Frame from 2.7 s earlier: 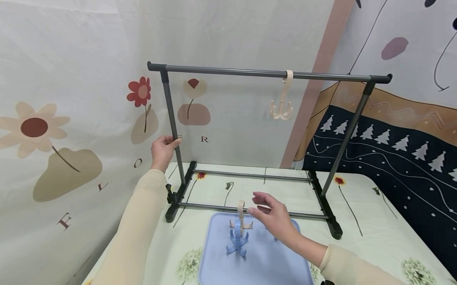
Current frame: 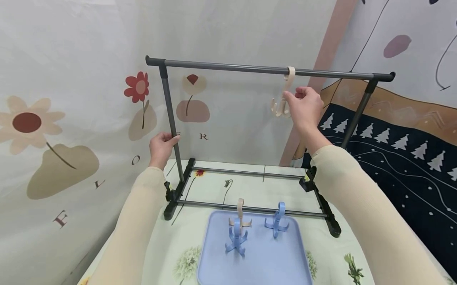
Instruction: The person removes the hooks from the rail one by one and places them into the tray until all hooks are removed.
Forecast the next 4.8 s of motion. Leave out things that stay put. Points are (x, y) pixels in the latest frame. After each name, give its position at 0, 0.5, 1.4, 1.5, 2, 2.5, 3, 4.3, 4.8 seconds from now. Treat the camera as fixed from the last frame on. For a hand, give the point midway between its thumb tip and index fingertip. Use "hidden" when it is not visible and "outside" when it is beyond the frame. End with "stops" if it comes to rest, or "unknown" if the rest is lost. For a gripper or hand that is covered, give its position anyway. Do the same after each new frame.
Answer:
beige plastic multi-prong hook: (284, 97) (284, 97) (287, 95) (288, 92) (291, 80) (292, 83) (287, 99) (279, 162) (274, 182)
right hand: (286, 88) (281, 88) (282, 88) (283, 85) (287, 75) (286, 78) (282, 94) (273, 158) (267, 180)

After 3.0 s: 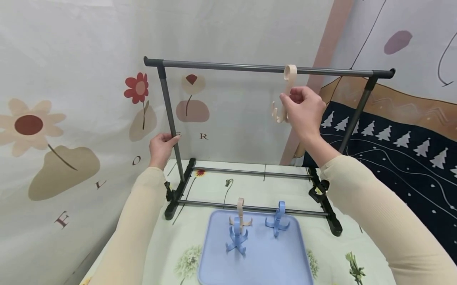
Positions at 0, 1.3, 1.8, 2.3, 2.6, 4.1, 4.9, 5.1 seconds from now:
beige plastic multi-prong hook: (285, 97) (278, 161) (274, 181) (268, 203) (268, 215) (262, 235) stops
right hand: (280, 92) (272, 157) (267, 179) (262, 201) (260, 212) (254, 231) stops

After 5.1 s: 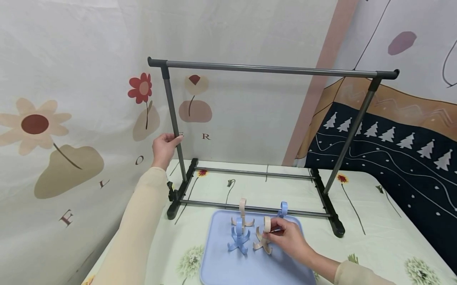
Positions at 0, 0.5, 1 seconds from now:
right hand: (258, 232) (261, 230) (271, 219)

